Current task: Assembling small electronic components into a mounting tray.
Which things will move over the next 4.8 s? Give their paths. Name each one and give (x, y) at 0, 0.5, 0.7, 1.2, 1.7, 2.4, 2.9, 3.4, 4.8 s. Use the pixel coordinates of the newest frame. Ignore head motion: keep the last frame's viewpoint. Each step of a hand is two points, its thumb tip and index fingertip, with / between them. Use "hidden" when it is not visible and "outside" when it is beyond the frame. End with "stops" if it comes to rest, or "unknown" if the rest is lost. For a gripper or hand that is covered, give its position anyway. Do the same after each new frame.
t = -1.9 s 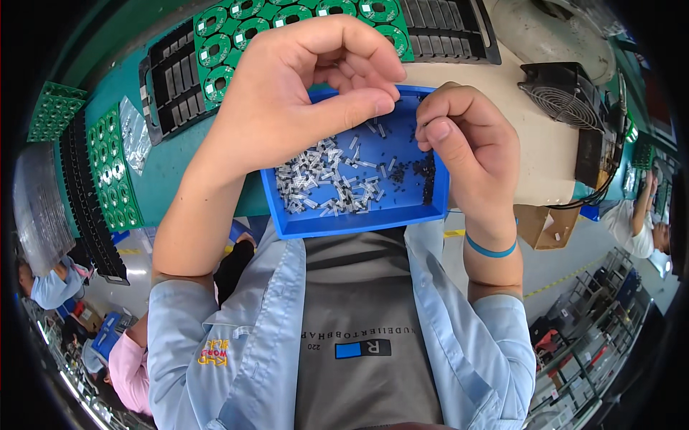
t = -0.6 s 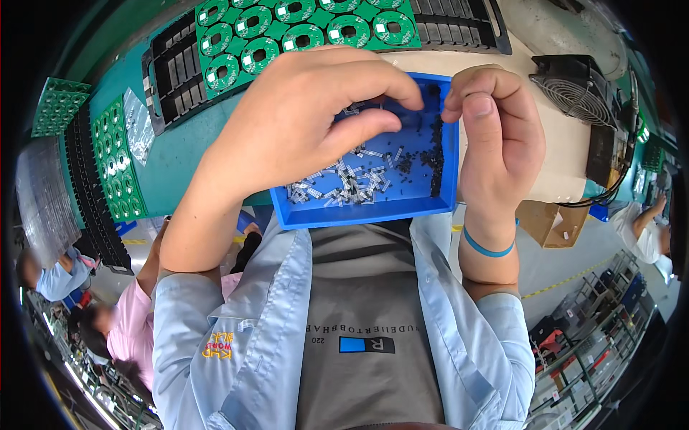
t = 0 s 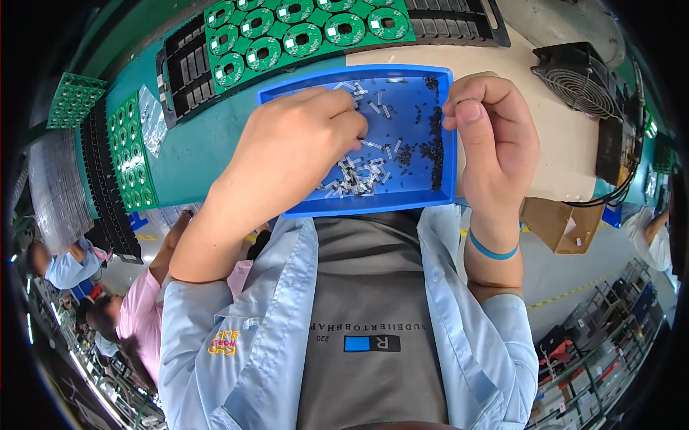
small white electronic component: hidden hidden hidden (394, 103) (444, 121) (439, 125) (437, 123) (433, 120) (437, 112)
left hand: (344, 139)/(350, 129) (338, 133)/(342, 128) (324, 134)/(330, 128) (363, 111)/(380, 94) (399, 131)/(414, 109) (393, 131)/(411, 112) (387, 129)/(411, 109) (387, 120)/(436, 76) (401, 115)/(429, 34)
right hand: (456, 104)/(453, 96) (451, 111)/(449, 103) (452, 112)/(448, 102) (462, 113)/(454, 101) (453, 125)/(449, 114) (445, 128)/(441, 117) (442, 127)/(439, 116) (436, 121)/(438, 116) (440, 123)/(439, 106)

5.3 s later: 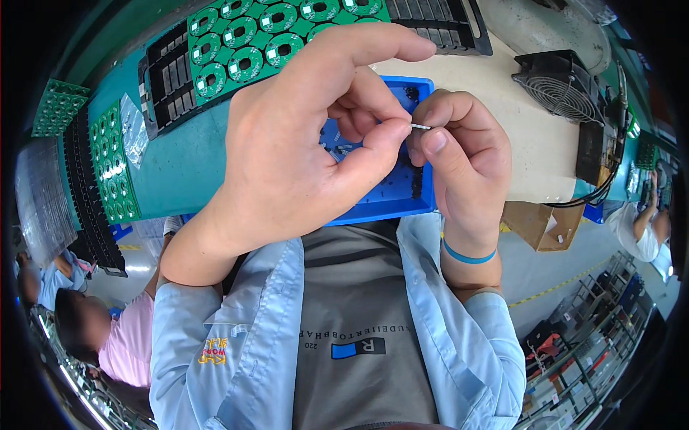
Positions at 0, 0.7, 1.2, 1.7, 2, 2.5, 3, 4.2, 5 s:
small white electronic component: (420, 126) (421, 131) (430, 134) (433, 137) (431, 136) (427, 134) (411, 151) (400, 97) (411, 111)
left hand: (381, 130)/(406, 46) (390, 141)/(412, 87) (392, 141)/(399, 123) (388, 142)/(398, 126) (387, 140)/(399, 127) (388, 137)/(399, 124) (386, 161)/(390, 147) (379, 99)/(390, 89) (391, 114)/(408, 103)
right hand: (420, 137)/(421, 119) (430, 136)/(445, 117) (427, 146)/(441, 127) (425, 152)/(438, 132) (423, 149)/(433, 132) (417, 142)/(428, 131) (408, 161)/(415, 147) (406, 127)/(401, 107) (416, 123)/(417, 113)

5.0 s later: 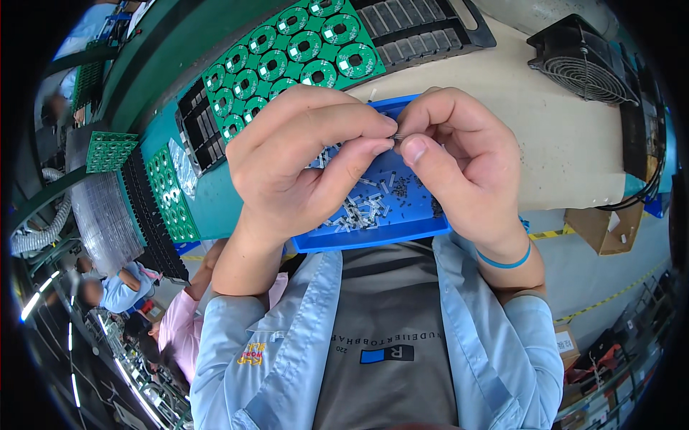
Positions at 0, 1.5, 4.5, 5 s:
left hand: (378, 143)/(384, 132) (378, 162)/(387, 151) (319, 63)/(326, 50) (319, 65)/(328, 53)
right hand: (405, 148)/(402, 138) (399, 163)/(399, 152) (427, 131)/(418, 111) (427, 133)/(418, 111)

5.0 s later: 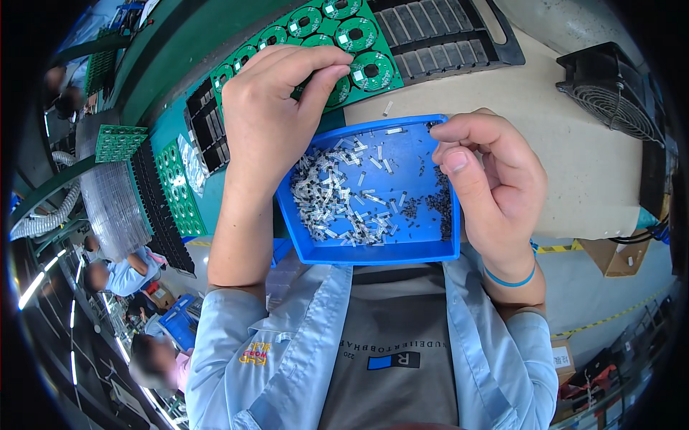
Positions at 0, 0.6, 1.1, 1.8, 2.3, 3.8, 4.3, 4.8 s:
green circuit board panel: (307, 54) (307, 54) (307, 54) (307, 54) (296, 60) (199, 134) (227, 106) (254, 91)
left hand: (334, 71)/(343, 59) (336, 69)/(349, 57) (314, 73)/(320, 48) (234, 107)/(230, 100) (233, 113)/(234, 104) (133, 161)/(150, 136) (150, 147)/(159, 128) (147, 134)/(154, 113)
right hand: (443, 158)/(437, 133) (443, 156)/(438, 134) (475, 141)/(464, 123) (465, 57)/(462, 47) (431, 49)/(438, 44) (472, 245)/(456, 256) (403, 144)/(407, 162) (409, 141)/(409, 150)

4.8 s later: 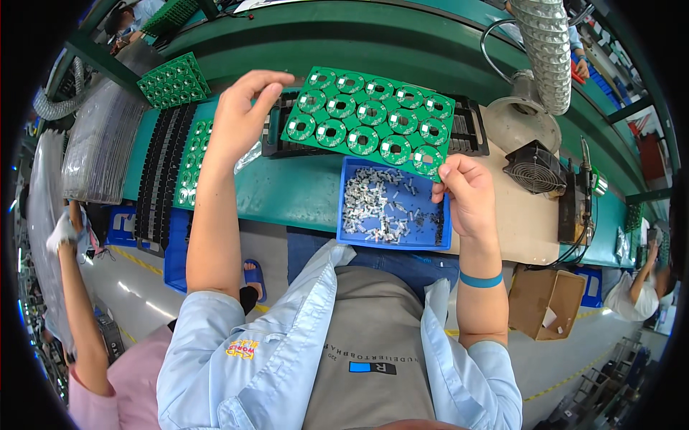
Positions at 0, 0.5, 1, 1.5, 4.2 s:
green circuit board panel: (370, 115) (350, 143) (307, 111) (313, 126) (167, 89)
left hand: (278, 87)/(288, 80) (366, 97)/(369, 99) (307, 69)/(310, 70) (307, 81)/(312, 81) (154, 75)/(159, 69)
right hand: (439, 167)/(438, 172) (417, 189)/(419, 193) (404, 182)/(398, 177) (411, 192)/(405, 185) (437, 213)/(433, 206)

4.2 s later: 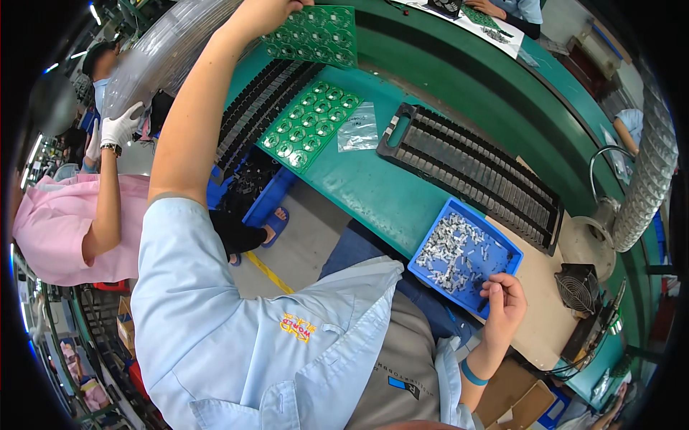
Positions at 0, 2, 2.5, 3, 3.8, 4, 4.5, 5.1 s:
green circuit board panel: (310, 125) (310, 125) (310, 125) (310, 125) (310, 125) (310, 125) (315, 121) (453, 142)
left hand: (303, 15)/(311, 12) (289, 19)/(295, 17) (287, 20)/(293, 18) (287, 19)/(293, 15) (297, 41)/(291, 23) (329, 129)/(313, 85) (320, 143)/(300, 98) (413, 152)/(465, 112)

